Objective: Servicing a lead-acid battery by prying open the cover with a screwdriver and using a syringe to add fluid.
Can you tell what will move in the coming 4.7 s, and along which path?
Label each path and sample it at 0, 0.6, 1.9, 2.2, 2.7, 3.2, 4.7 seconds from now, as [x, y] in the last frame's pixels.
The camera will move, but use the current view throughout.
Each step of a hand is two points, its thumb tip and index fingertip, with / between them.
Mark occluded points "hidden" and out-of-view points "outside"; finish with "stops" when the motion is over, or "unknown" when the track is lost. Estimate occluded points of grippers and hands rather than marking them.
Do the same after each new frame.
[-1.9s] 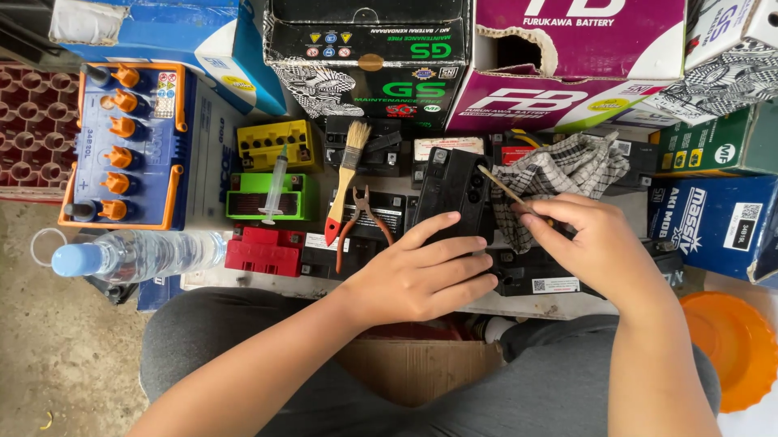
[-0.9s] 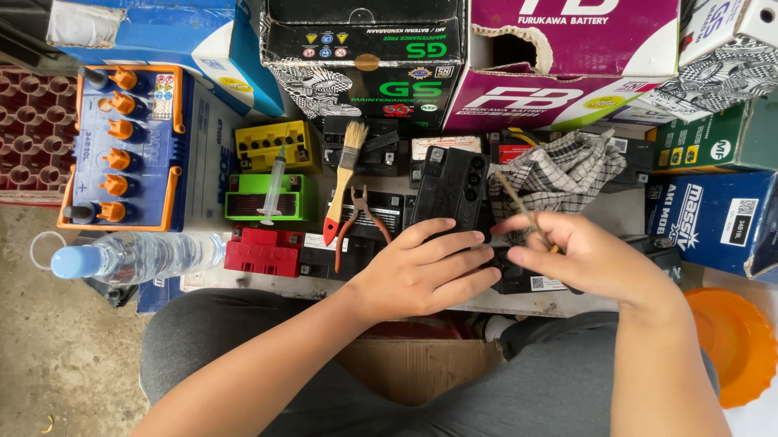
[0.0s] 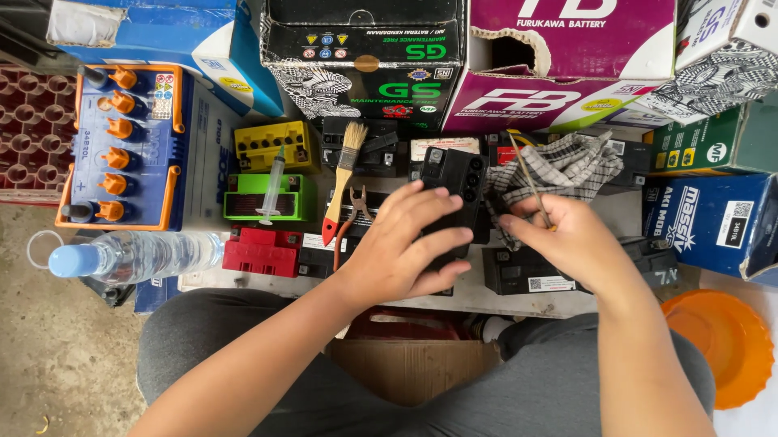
screwdriver with black and orange handle: [541, 209] [518, 210] [521, 242] [521, 244] [519, 239] [520, 240] [506, 247]
left hand: [468, 263]/[466, 232] [468, 259]/[468, 217] stops
right hand: [502, 221]/[507, 226] [476, 213]/[486, 219] [478, 274]/[486, 265] [483, 277]/[486, 267] [477, 270]/[482, 265] [483, 279]/[484, 273] [459, 275]/[465, 277]

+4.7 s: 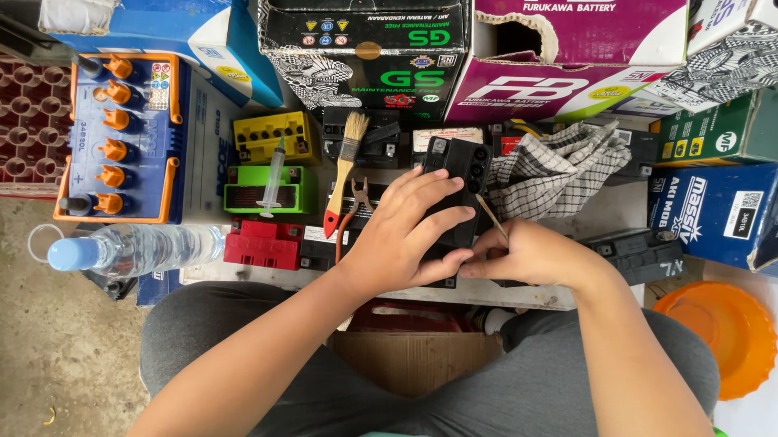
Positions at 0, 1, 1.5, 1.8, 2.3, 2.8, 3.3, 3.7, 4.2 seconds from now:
screwdriver with black and orange handle: [508, 239] [508, 241] [508, 242] [509, 243] [509, 245] [541, 227] [547, 188] [534, 180] [505, 188]
left hand: [471, 252]/[472, 210] [471, 252]/[472, 212] [470, 253]/[472, 211] [471, 253]/[472, 210] [471, 252]/[472, 211] [471, 251]/[471, 210] [479, 254]/[469, 203] [473, 248]/[455, 194] [468, 248]/[455, 187]
right hand: [461, 267]/[467, 269] [458, 265]/[460, 261] [463, 265]/[459, 259] [463, 265]/[460, 260] [464, 264]/[460, 260] [500, 244]/[488, 226] [537, 193]/[518, 183] [524, 187]/[512, 152] [495, 202]/[499, 162]

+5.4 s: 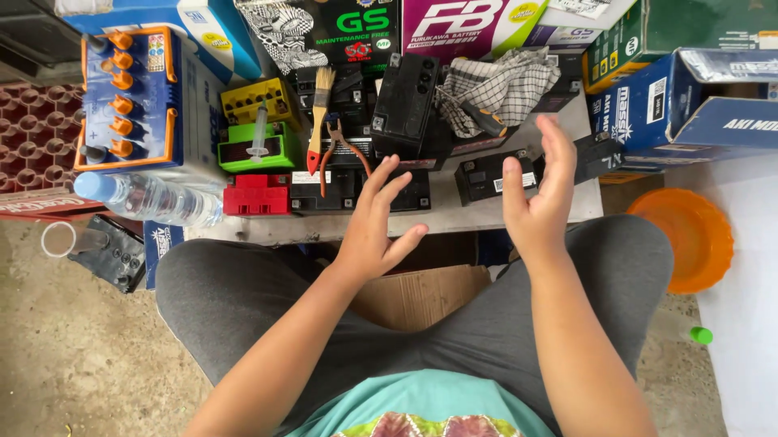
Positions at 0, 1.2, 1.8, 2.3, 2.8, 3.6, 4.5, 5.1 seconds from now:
left hand: [428, 226]/[410, 174] [448, 223]/[444, 174] [474, 185]/[485, 155] [511, 233]/[524, 196] [565, 255]/[586, 216] [544, 271]/[558, 227] [561, 301]/[569, 260] [527, 282]/[529, 253]
right hand: [512, 159]/[545, 122] [470, 161]/[501, 125] [493, 139]/[512, 112] [545, 205]/[566, 186] [613, 244]/[650, 226] [610, 292]/[664, 285] [607, 307]/[664, 308] [582, 274]/[620, 271]

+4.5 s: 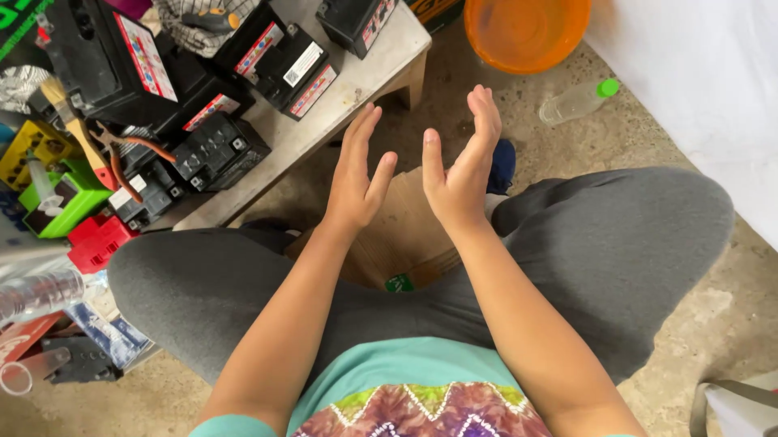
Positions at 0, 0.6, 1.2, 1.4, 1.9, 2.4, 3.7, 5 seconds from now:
left hand: [394, 155]/[378, 110] [392, 154]/[381, 125] [392, 141]/[383, 113] [389, 145]/[380, 118] [379, 141]/[368, 124] [360, 159]/[349, 144] [371, 150]/[356, 146] [218, 128]/[219, 76]
right hand: [432, 132]/[473, 95] [419, 113]/[450, 85] [415, 93]/[442, 75] [415, 97]/[440, 85] [419, 99]/[442, 92] [414, 100]/[434, 94] [395, 95]/[415, 85] [200, 84]/[197, 63]

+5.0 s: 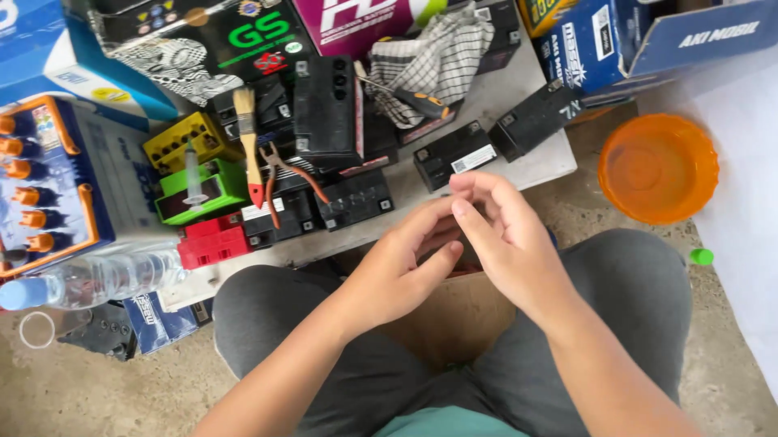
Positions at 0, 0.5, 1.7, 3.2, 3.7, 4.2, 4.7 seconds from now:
black plastic battery cover strip: hidden [326, 59] [304, 39] [318, 59] [278, 37] [241, 74] [223, 86]
left hand: [459, 248]/[476, 203] [355, 120]/[347, 46] [257, 36]/outside [262, 48]/[268, 23] [280, 59]/[274, 32] [243, 86]/[239, 57] [228, 89]/[225, 73]
right hand: [460, 206]/[454, 180] [362, 75]/[358, 41] [332, 46]/outside [331, 38]/[335, 5] [322, 33]/[323, 7] [332, 32]/[327, 4] [332, 39]/[327, 10]

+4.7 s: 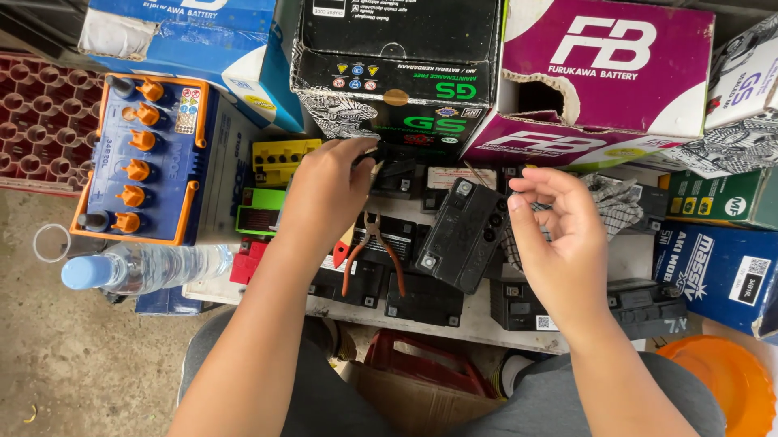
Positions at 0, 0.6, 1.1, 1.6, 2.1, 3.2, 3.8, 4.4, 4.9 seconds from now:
black plastic battery cover strip: [367, 155] [347, 146] [351, 153] [350, 163] [350, 161] [408, 192] [403, 186] [410, 192] [409, 191]
left hand: [370, 162]/[375, 144] [342, 156]/[342, 145] [348, 167]/[341, 155] [348, 177]/[344, 155] [350, 172]/[346, 151] [408, 203]/[402, 184] [399, 198]/[391, 181] [403, 206]/[394, 189] [404, 204]/[395, 188]
right hand: [514, 200]/[524, 174] [510, 201]/[518, 178] [511, 203]/[515, 183] [505, 206]/[510, 186] [506, 205]/[511, 186] [507, 203]/[514, 186] [504, 205]/[509, 187] [502, 206]/[506, 189] [486, 215]/[485, 203]

